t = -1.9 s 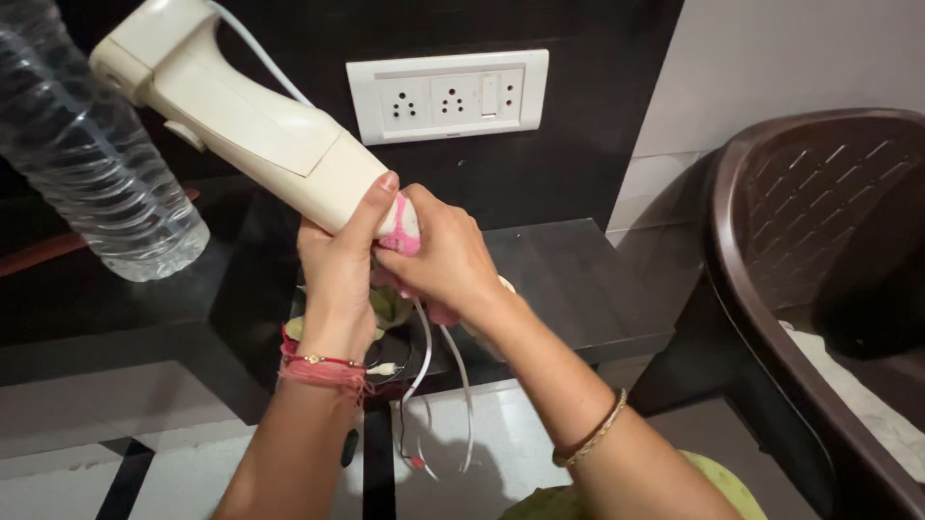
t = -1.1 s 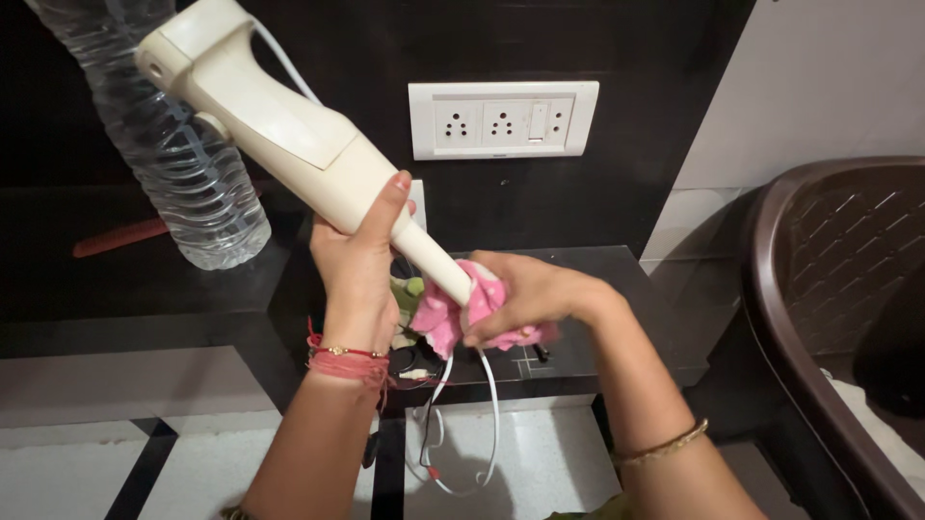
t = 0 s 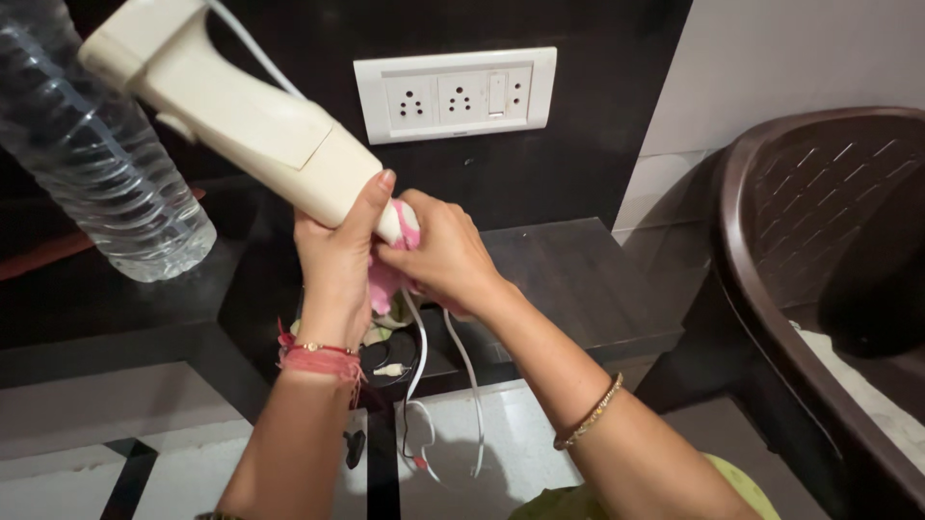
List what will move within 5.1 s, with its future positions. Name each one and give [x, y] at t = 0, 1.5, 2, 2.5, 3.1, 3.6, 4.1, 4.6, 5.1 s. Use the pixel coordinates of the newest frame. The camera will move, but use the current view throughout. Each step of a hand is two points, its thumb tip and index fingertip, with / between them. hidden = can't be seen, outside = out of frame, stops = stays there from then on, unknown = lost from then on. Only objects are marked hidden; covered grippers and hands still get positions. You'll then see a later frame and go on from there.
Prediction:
cream hand blender with cord: [301, 152] [525, 99] [477, 135] [470, 136] [481, 143] [491, 155] [494, 149] [490, 139] [489, 141]
pink cloth: [393, 260] [504, 216] [440, 222] [459, 229] [567, 139] outside [480, 46] [482, 3] [464, 8]
left hand: [383, 179]/[349, 159] [554, 27]/[519, 6] [519, 63]/[488, 26] [504, 62]/[470, 25] [512, 39]/[489, 18] [521, 81]/[498, 70] [523, 73]/[505, 67] [524, 61]/[509, 22] [517, 57]/[506, 39]
right hand: [383, 250]/[402, 228] [510, 202]/[503, 177] [440, 204]/[444, 178] [448, 221]/[456, 195] [558, 108]/[533, 92] outside outside/[468, 6] outside outside

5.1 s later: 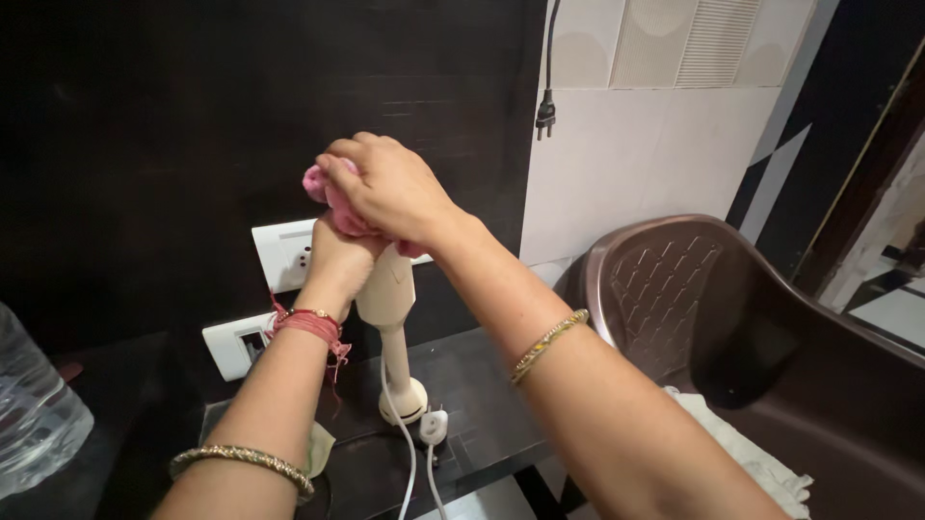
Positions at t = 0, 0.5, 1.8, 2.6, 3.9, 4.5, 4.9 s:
pink cloth: [347, 202] [353, 206] [354, 213] [417, 194] [298, 239] [363, 261] [362, 294]
left hand: [397, 226]/[388, 211] [409, 219]/[384, 203] [406, 216]/[386, 219] [401, 217]/[376, 195] [262, 209]/[286, 224] [301, 202]/[327, 183] [320, 236]/[348, 234]
right hand: [325, 164]/[327, 167] [302, 173]/[315, 199] [316, 170]/[308, 168] [417, 135]/[412, 162] [303, 175]/[334, 168] [317, 184]/[333, 177] [330, 190]/[337, 178]

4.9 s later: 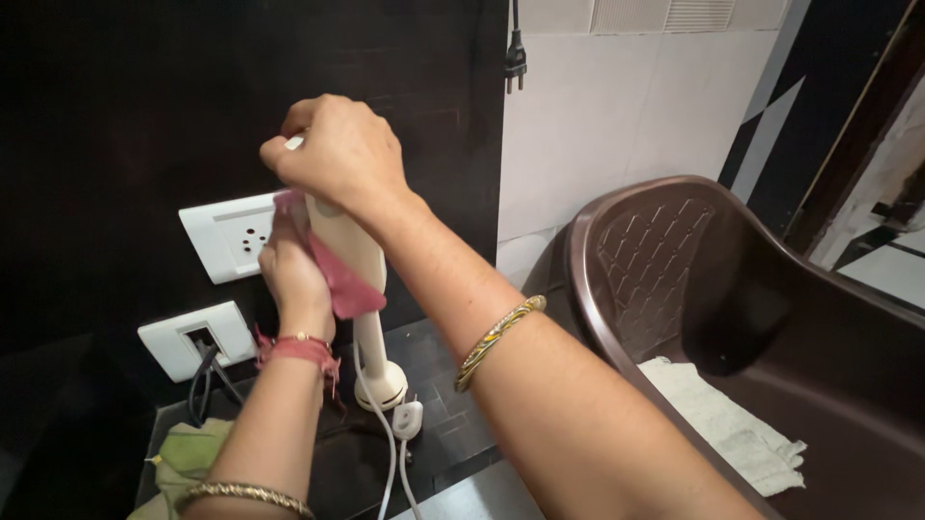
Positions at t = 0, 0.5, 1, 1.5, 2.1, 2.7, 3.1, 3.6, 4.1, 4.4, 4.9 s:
pink cloth: [330, 267] [327, 277] [323, 226] [352, 300] [318, 222] [352, 298] [321, 252] [328, 275] [347, 315] [330, 251] [328, 274]
left hand: [275, 204]/[311, 200] [281, 229]/[305, 220] [341, 204]/[300, 186] [303, 257]/[317, 269] [351, 215]/[269, 172] [345, 271]/[304, 251] [255, 162]/[298, 163] [280, 199]/[314, 186] [292, 255]/[321, 255] [262, 169]/[297, 160] [345, 256]/[325, 249]
right hand: [277, 149]/[287, 135] [280, 146]/[288, 135] [272, 128]/[297, 134] [270, 132]/[289, 136] [270, 115]/[288, 138] [273, 118]/[289, 129] [277, 108]/[285, 132] [280, 104]/[288, 128] [282, 112]/[293, 133] stops

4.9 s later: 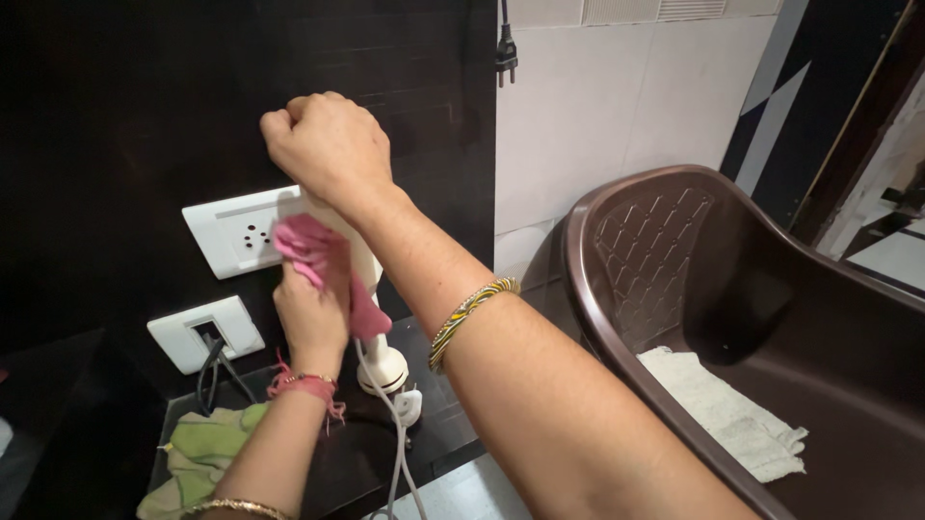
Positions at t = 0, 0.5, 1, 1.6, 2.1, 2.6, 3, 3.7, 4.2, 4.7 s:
cream hand blender with cord: [354, 251] [347, 249] [348, 244] [343, 251] [341, 248] [349, 243] [347, 239] [371, 247] [376, 249] [367, 243]
pink cloth: [327, 267] [313, 320] [285, 258] [306, 243] [357, 228] [341, 272] [351, 245] [364, 363] [374, 294] [355, 282]
left hand: [342, 249]/[323, 243] [305, 279]/[306, 288] [228, 198]/[269, 210] [207, 166]/[294, 188] [331, 134]/[348, 157] [360, 139]/[354, 141] [359, 136]/[349, 146] [381, 182]/[336, 160] [387, 183]/[333, 158] [365, 167]/[321, 153]
right hand: [277, 115]/[287, 126] [263, 113]/[284, 123] [260, 136]/[300, 112] [295, 239]/[289, 184] [390, 171]/[392, 154] [376, 165]/[356, 171] [387, 184]/[363, 190] [399, 301]/[383, 316] [422, 217]/[385, 226] [403, 194]/[382, 187]

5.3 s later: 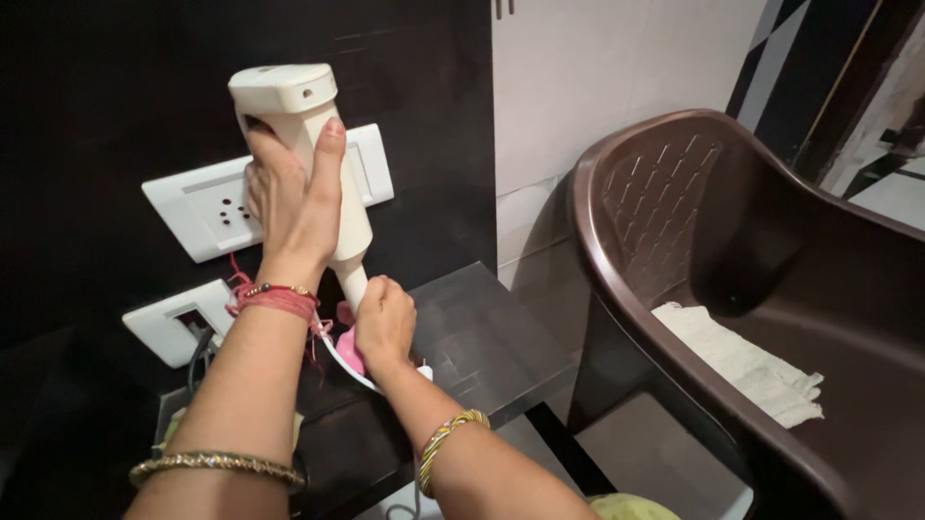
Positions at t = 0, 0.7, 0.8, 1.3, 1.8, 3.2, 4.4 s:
cream hand blender with cord: [338, 209] [329, 224] [329, 223] [316, 223] [322, 230] [320, 228] [310, 226]
pink cloth: [351, 342] [348, 281] [357, 274] [313, 274] [328, 343] [330, 335] [342, 250]
left hand: [338, 133]/[273, 127] [353, 165]/[275, 135] [356, 165]/[270, 125] [342, 155]/[314, 150] [341, 153]/[301, 162] [330, 152]/[277, 164] [325, 167]/[275, 164]
right hand: [382, 275]/[368, 297] [383, 197]/[354, 215] [375, 189]/[358, 208] [373, 156]/[339, 156] [370, 264]/[347, 294] [361, 269]/[348, 277] [377, 197]/[340, 199]

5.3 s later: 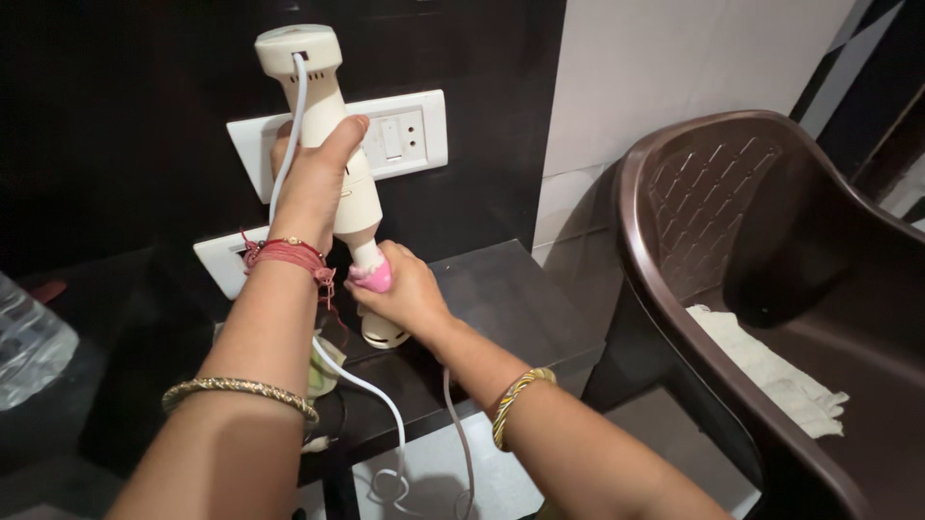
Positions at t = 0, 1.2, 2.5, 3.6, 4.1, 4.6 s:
cream hand blender with cord: [347, 181] [327, 196] [291, 224] [222, 282] [261, 267] [327, 213]
pink cloth: [373, 276] [421, 268] [403, 269] [412, 295] [393, 306] [358, 326]
left hand: [360, 121]/[340, 118] [338, 132]/[304, 128] [287, 165]/[245, 140] [199, 235]/[183, 216] [165, 214]/[199, 196] [265, 251]/[247, 272]
right hand: [349, 287]/[374, 266] [408, 257]/[407, 246] [394, 277]/[398, 260] [414, 322]/[405, 253] [254, 334]/[249, 239] [308, 255]/[326, 196]

